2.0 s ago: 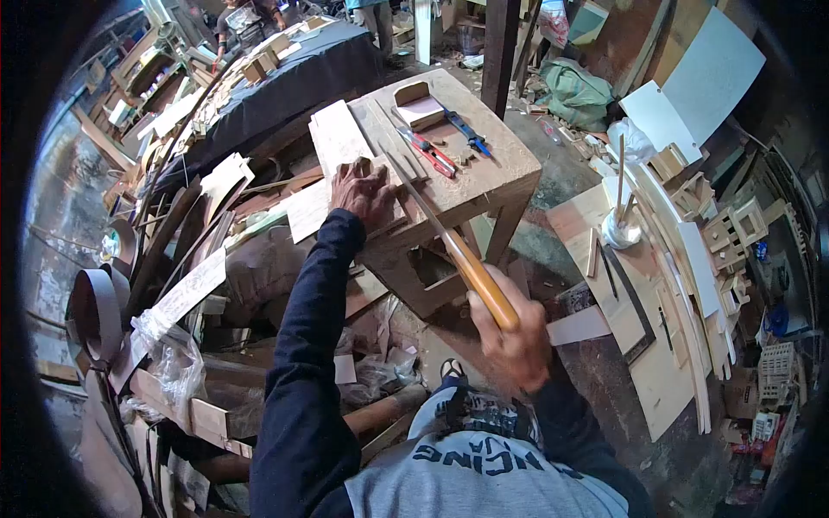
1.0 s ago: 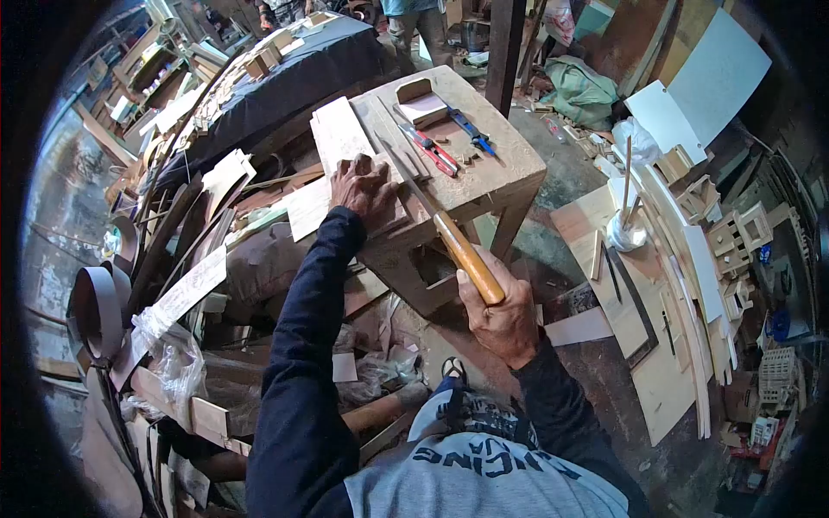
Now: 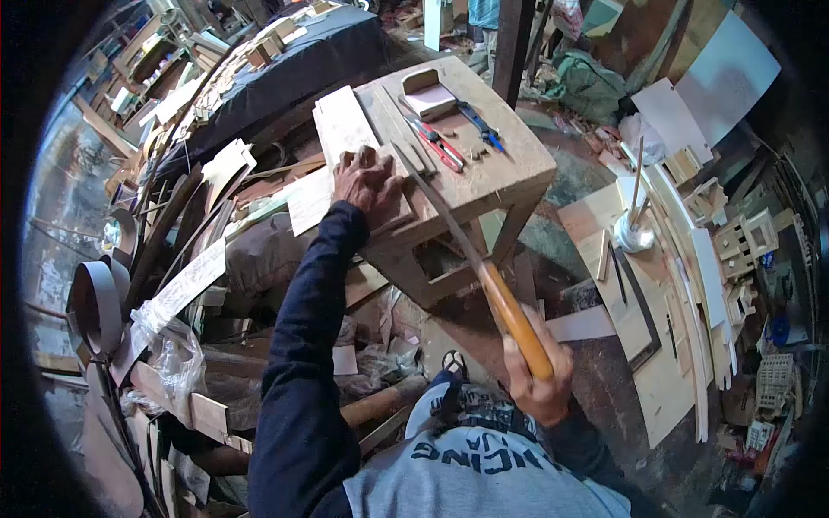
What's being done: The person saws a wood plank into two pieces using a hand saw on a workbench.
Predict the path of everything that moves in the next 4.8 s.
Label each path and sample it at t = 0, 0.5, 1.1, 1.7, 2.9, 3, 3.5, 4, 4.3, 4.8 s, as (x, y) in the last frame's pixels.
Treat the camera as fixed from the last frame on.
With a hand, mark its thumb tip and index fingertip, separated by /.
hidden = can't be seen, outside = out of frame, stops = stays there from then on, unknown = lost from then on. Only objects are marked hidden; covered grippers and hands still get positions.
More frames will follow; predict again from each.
hand saw with orange wooden handle: (478, 263) (466, 256) (428, 202) (459, 255) (431, 202) (424, 192) (480, 293) (430, 202) (467, 266) (464, 263)
right hand: (502, 330)/(512, 296) (489, 327)/(505, 293) (447, 261)/(459, 227) (482, 317)/(492, 288) (454, 262)/(464, 232) (441, 247)/(451, 219) (506, 364)/(517, 332) (449, 264)/(461, 234) (487, 341)/(499, 307) (488, 326)/(497, 299)

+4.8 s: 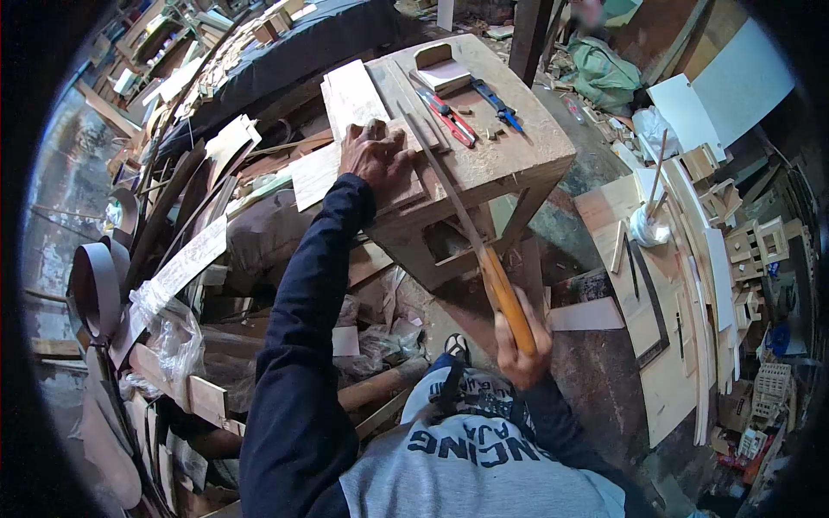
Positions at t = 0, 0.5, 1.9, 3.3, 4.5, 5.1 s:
hand saw with orange wooden handle: (479, 247) (446, 173) (462, 199) (457, 184) (475, 240) (482, 256)
thin pale wood plank: (348, 162) (348, 161) (348, 160) (349, 161) (363, 195) (361, 194)
left hand: (405, 153)/(399, 137) (407, 154)/(399, 139) (405, 157)/(402, 140) (409, 153)/(403, 138) (425, 188)/(414, 165) (421, 189)/(411, 169)
right hand: (503, 317)/(512, 288) (460, 234)/(474, 204) (487, 267)/(498, 234) (480, 246)/(493, 216) (496, 306)/(508, 269) (509, 323)/(516, 289)

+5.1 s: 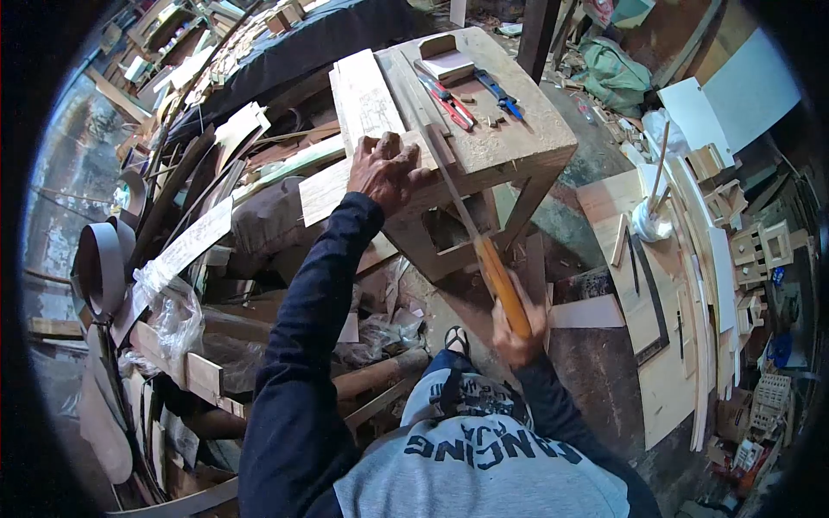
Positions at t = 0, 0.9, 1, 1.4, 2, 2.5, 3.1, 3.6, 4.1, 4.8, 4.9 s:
hand saw with orange wooden handle: (478, 238) (494, 265) (494, 266) (496, 266) (460, 181) (475, 231) (468, 205) (491, 259) (469, 216) (487, 258) (468, 216)
thin pale wood plank: (361, 175) (360, 172) (360, 172) (358, 172) (361, 168) (359, 161) stops
left hand: (421, 171)/(412, 153) (415, 150)/(399, 120) (413, 143)/(381, 108) (407, 121)/(390, 128) (403, 129)/(397, 131) (407, 111)/(397, 122) (415, 152)/(403, 131) (413, 155)/(405, 135) stops
right hand: (503, 307)/(511, 273) (515, 346)/(527, 311) (513, 348)/(524, 310) (514, 344)/(527, 312) (482, 255)/(493, 216) (494, 315)/(508, 275) (491, 284)/(506, 240) (522, 351)/(534, 312) (492, 293)/(507, 256) (513, 342)/(528, 301) (490, 288)/(499, 249)

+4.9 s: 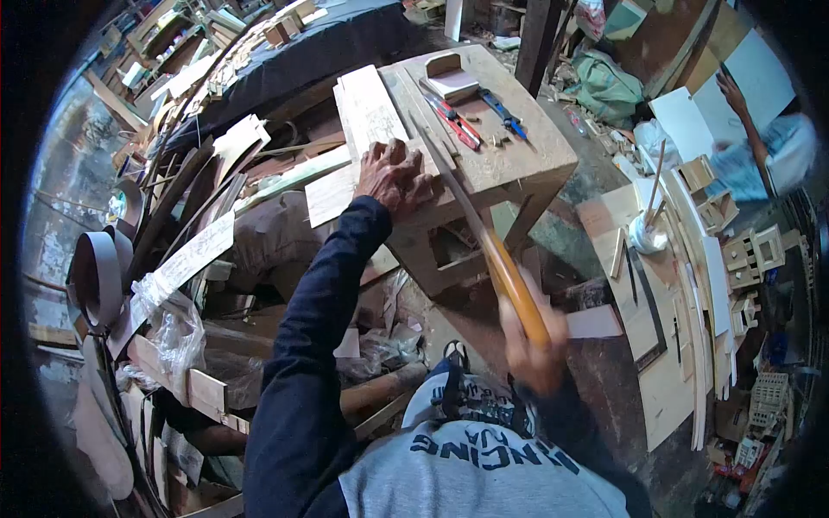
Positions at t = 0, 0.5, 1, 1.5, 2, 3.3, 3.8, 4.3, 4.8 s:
hand saw with orange wooden handle: (486, 237) (489, 238) (489, 236) (493, 233) (486, 223) (469, 169) (470, 171) (469, 175) (464, 195)
thin pale wood plank: (367, 177) (368, 177) (368, 178) (371, 171) (366, 180) (374, 160) (376, 160) (372, 160) (367, 178)
left hand: (424, 178)/(416, 159) (424, 177)/(416, 156) (426, 176)/(417, 155) (424, 169)/(418, 148) (422, 177)/(416, 154) (431, 150)/(424, 135) (435, 152)/(424, 135) (431, 153)/(421, 134) (426, 169)/(415, 147)
right hand: (507, 304)/(515, 268) (515, 310)/(519, 279) (511, 310)/(522, 272) (512, 305)/(525, 271) (510, 293)/(517, 258) (486, 218)/(493, 197) (487, 225)/(492, 195) (487, 230)/(490, 198) (484, 254)/(487, 219)

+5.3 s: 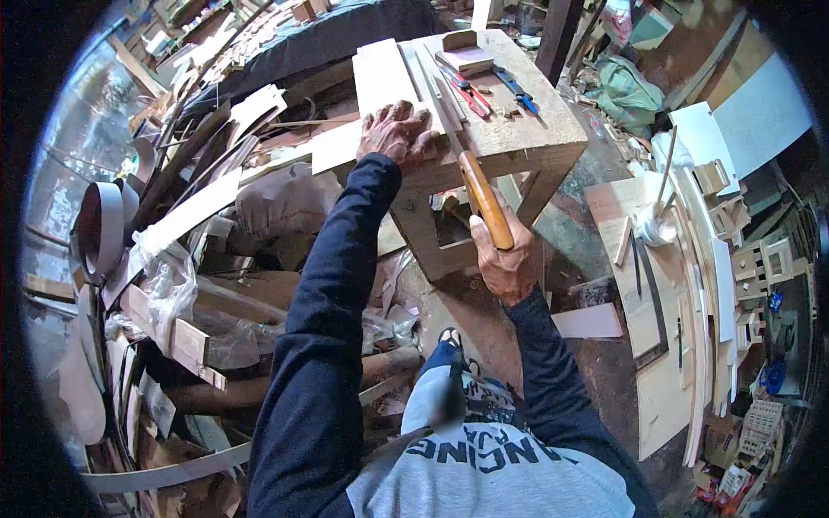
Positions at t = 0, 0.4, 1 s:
hand saw with orange wooden handle: (464, 157) (501, 229) (496, 144)
thin pale wood plank: (373, 136) (376, 129) (382, 118)
left hand: (431, 134)/(423, 115) (437, 127)/(428, 109) (440, 112)/(433, 99)
right hand: (479, 222)/(492, 186) (516, 305)/(535, 264) (512, 196)/(519, 172)

